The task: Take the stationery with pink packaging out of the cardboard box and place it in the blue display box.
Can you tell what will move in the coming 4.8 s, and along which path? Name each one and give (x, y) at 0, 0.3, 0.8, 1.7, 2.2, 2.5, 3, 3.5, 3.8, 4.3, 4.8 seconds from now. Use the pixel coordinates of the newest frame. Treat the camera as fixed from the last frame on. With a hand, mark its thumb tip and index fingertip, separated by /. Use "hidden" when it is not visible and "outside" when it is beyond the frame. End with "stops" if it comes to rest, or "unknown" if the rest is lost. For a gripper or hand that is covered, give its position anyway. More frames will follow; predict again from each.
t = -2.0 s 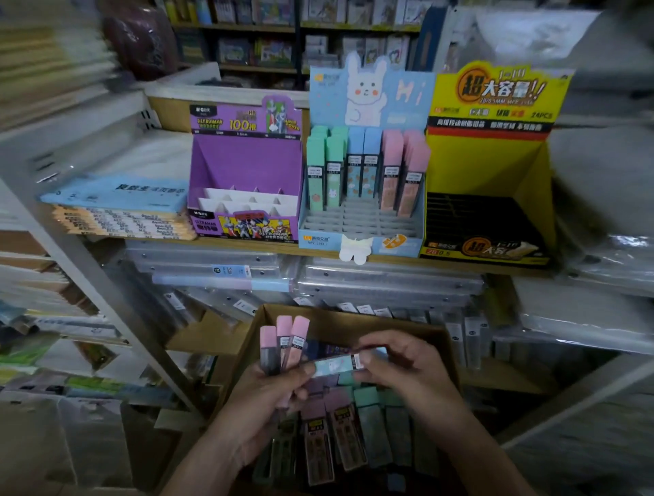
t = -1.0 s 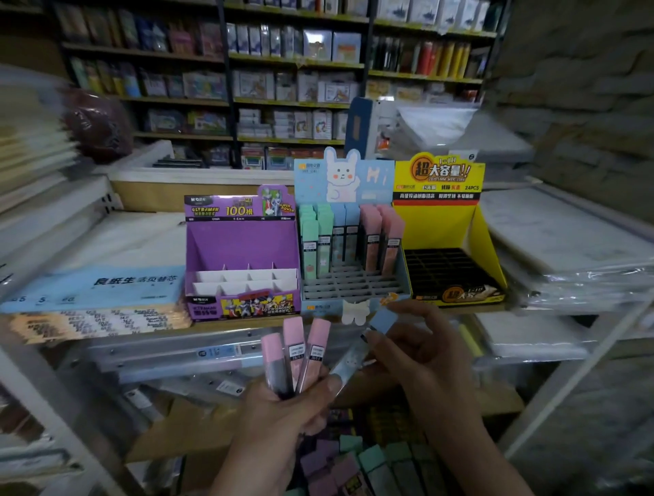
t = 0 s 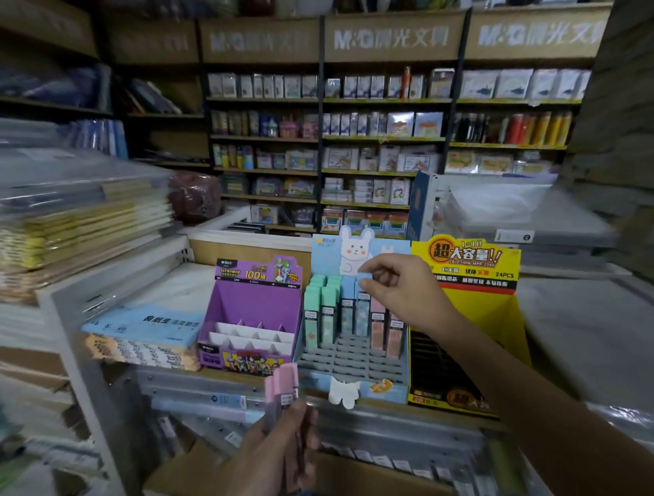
slim pink pencil lead case: (294, 387) (290, 379) (290, 377) (325, 392) (341, 381) (379, 316) (379, 320) (379, 323) (376, 324) (376, 327) (388, 318)
slim pink pencil lead case: (286, 391) (283, 384) (280, 382) (306, 380) (315, 382) (301, 376) (304, 379) (306, 399) (311, 403) (314, 408) (331, 409)
slim pink pencil lead case: (272, 402) (271, 395) (267, 392) (293, 386) (300, 384) (288, 386) (290, 382) (293, 410) (295, 415) (292, 397) (302, 394)
left hand: (308, 406)/(323, 424) (306, 401)/(319, 417) (300, 397)/(317, 419) (325, 384)/(343, 392) (334, 384)/(349, 384) (323, 381)/(338, 384) (316, 384)/(340, 393) (308, 391)/(326, 399) (313, 387)/(341, 399) (315, 379)/(340, 383) (329, 387)/(349, 390)
right hand: (363, 282)/(361, 276) (363, 285)/(365, 279) (361, 290)/(361, 286) (337, 336)/(336, 328) (345, 351)/(346, 330) (387, 289)/(388, 277) (387, 298)/(386, 290) (385, 300)/(384, 291) (377, 308)/(378, 301) (378, 304)/(375, 293) (336, 369)/(338, 349)

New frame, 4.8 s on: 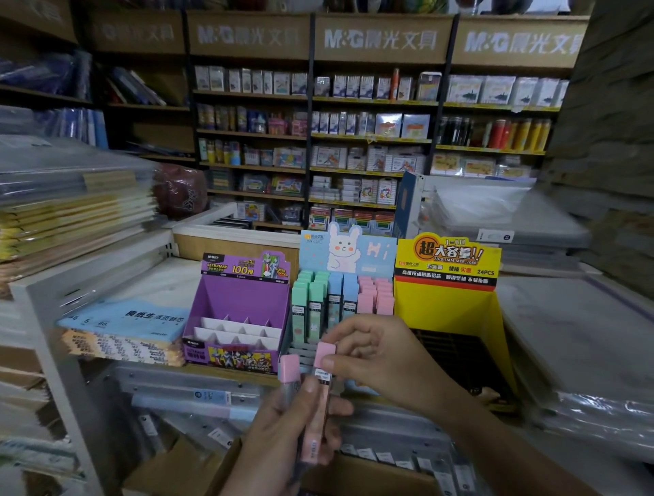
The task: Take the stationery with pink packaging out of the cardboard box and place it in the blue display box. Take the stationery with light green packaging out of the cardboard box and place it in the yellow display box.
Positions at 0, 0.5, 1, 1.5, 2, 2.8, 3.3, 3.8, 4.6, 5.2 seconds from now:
slim pink pencil lead case: (318, 402) (384, 310) (384, 322) (383, 329) stops
slim pink pencil lead case: (289, 387) (288, 388) (290, 415) (297, 407) (322, 335) (355, 319) (360, 325) (362, 326) (366, 320) (366, 320)
left hand: (316, 380)/(336, 383) (317, 385)/(328, 406) (293, 388)/(313, 405) (299, 391)/(312, 391) (324, 330)/(332, 342) (358, 319)/(354, 312) (364, 328)/(358, 330) (360, 334)/(355, 325) outside outside
right hand: (323, 362)/(325, 343) (396, 288)/(401, 274) (392, 304)/(393, 292) (384, 318)/(381, 302) (428, 346)/(429, 360) (435, 350)/(434, 368) (432, 352)/(432, 367) (433, 351)/(435, 371) outside outside

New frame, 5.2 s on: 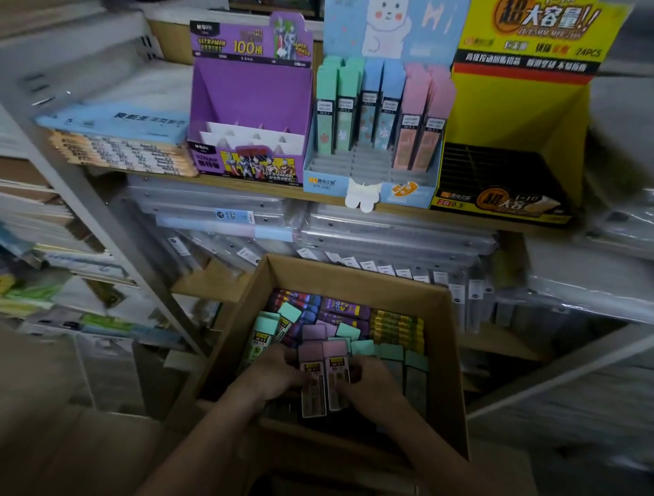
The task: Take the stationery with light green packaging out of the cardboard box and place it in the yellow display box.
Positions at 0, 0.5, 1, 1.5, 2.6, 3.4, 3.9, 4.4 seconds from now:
wide pink pencil lead case: (312, 380) (310, 355) (321, 341) (314, 349) stops
wide pink pencil lead case: (337, 375) (334, 360) (343, 358) (336, 365) stops
slim green pencil lead case: hidden hidden hidden hidden hidden (274, 385) (306, 372) (304, 349)
slim blue pencil lead case: hidden hidden hidden hidden hidden (352, 382) (320, 377) (310, 368)
wide green floral lead case: (363, 350) (363, 350) (380, 370) (373, 374) (360, 407) stops
left hand: (313, 382)/(313, 368) (309, 361)/(306, 343) (327, 355)/(341, 334) (311, 385)/(310, 372) (298, 418)/(304, 417) (310, 366)/(311, 359) (313, 371)/(316, 350) (307, 338)/(309, 348)
right hand: (337, 381)/(334, 374) (336, 373)/(330, 358) (379, 364)/(386, 336) (375, 390)/(382, 350) (358, 436)/(359, 437) (361, 386)/(357, 373) (330, 351)/(325, 356) (331, 346)/(320, 348)

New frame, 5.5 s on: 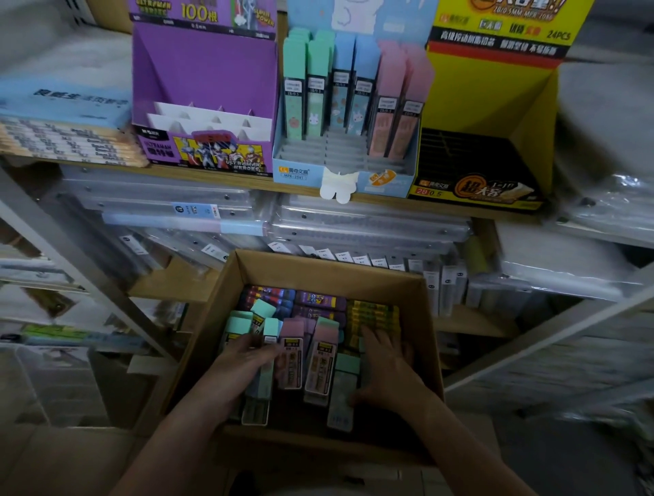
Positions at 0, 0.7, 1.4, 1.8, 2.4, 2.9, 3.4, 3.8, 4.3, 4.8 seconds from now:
slim green pencil lead case: (268, 358) (269, 364) (285, 336) (289, 294) (237, 245) (99, 190) (98, 142) (266, 154) (329, 180) (335, 173)
slim blue pencil lead case: (256, 373) (279, 337) (279, 312) (277, 288) hidden hidden hidden hidden hidden hidden
wide green floral lead case: (344, 392) (343, 396) (357, 318) (326, 307) (267, 262) (194, 131) (198, 45) (480, 60) (530, 51) (495, 60)
wide green floral lead case: hidden hidden (331, 358) (300, 345) (260, 281) (140, 226) (143, 192) (298, 205) (365, 224) (368, 217)
left hand: (282, 345)/(280, 344) (288, 352)/(284, 340) (303, 322)/(300, 337) (301, 296)/(318, 297) (260, 244)/(284, 238) (123, 189)/(171, 193) (109, 148)/(178, 168) (281, 165)/(322, 182) (345, 183)/(379, 205) (352, 178)/(378, 192)
right hand: (345, 397)/(363, 321) (338, 425)/(343, 350) (359, 324)/(359, 307) (327, 315)/(329, 279) (279, 262)/(285, 211) (266, 119)/(250, 85) (272, 49)/(273, 16) (500, 42)/(513, 3) (516, 47)/(529, 30) (479, 59)/(486, 38)

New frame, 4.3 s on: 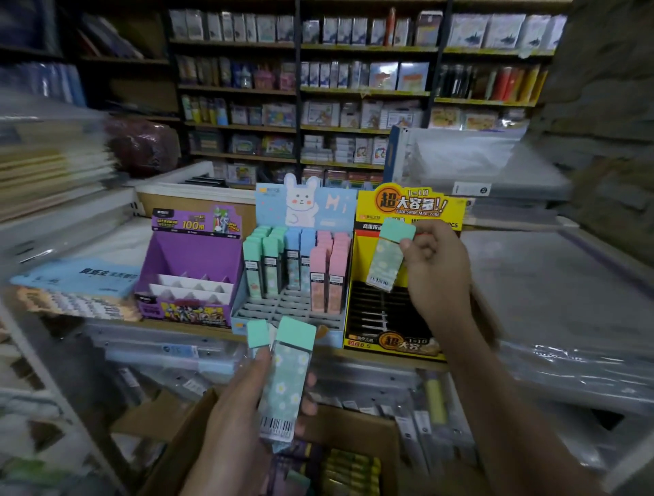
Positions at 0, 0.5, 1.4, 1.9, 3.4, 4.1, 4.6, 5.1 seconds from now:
slim green pencil lead case: (257, 341) (264, 335) (270, 333) (286, 324) (266, 369) (281, 361) (292, 353) (292, 347)
slim blue pencil lead case: hidden hidden hidden (276, 332) (250, 341) (265, 334) (277, 338) (271, 339)
wide green floral lead case: (389, 255) (374, 255) (369, 261) (366, 241) stops
wide green floral lead case: (286, 379) (292, 372) (297, 366) (314, 358) (375, 261) (370, 265) stops
left hand: (266, 346)/(306, 359) (275, 340)/(309, 346) (284, 341)/(318, 346) (294, 333)/(330, 335) (269, 348)/(293, 351) (281, 342)/(303, 341) (292, 338)/(311, 337) (288, 333)/(312, 332)
right hand: (404, 239)/(408, 231) (388, 242)/(389, 229) (386, 254)/(392, 252) (363, 281)/(356, 287) (388, 243)/(395, 235) (380, 251)/(387, 253) (367, 253)/(370, 252) (297, 300)/(299, 286)

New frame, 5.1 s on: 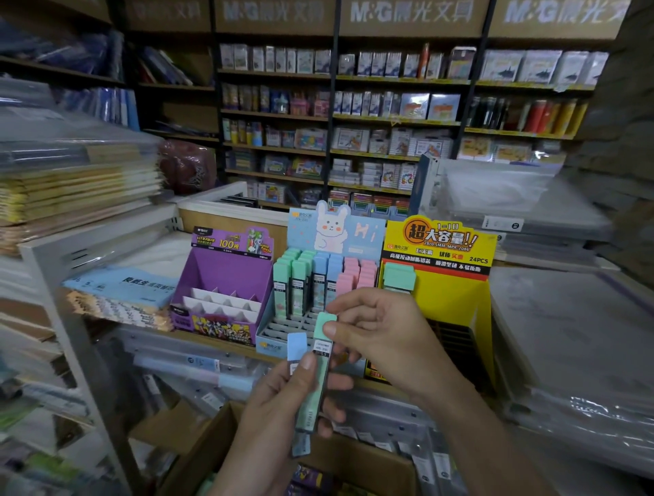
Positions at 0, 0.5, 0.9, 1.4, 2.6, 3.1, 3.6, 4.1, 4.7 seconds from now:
slim green pencil lead case: (316, 372) (312, 282) (292, 284) (287, 291) (292, 304) stops
slim blue pencil lead case: (297, 363) (243, 375) (207, 358) (190, 351) (298, 268) (316, 269) (316, 278) (315, 280) (315, 286)
left hand: (315, 359)/(337, 360) (251, 344)/(268, 350) (218, 328)/(232, 336) (201, 324)/(220, 332) (305, 250)/(301, 241) (324, 257)/(325, 246) (322, 257)/(329, 253) (319, 260)/(326, 252) (313, 269)/(321, 252)
right hand: (325, 326)/(327, 312) (327, 262)/(329, 253) (301, 263)/(304, 257) (296, 270)/(294, 263) (416, 351)/(413, 369) (420, 352)/(415, 372) (419, 352)/(412, 368) (416, 355)/(412, 367) (411, 352)/(407, 368)

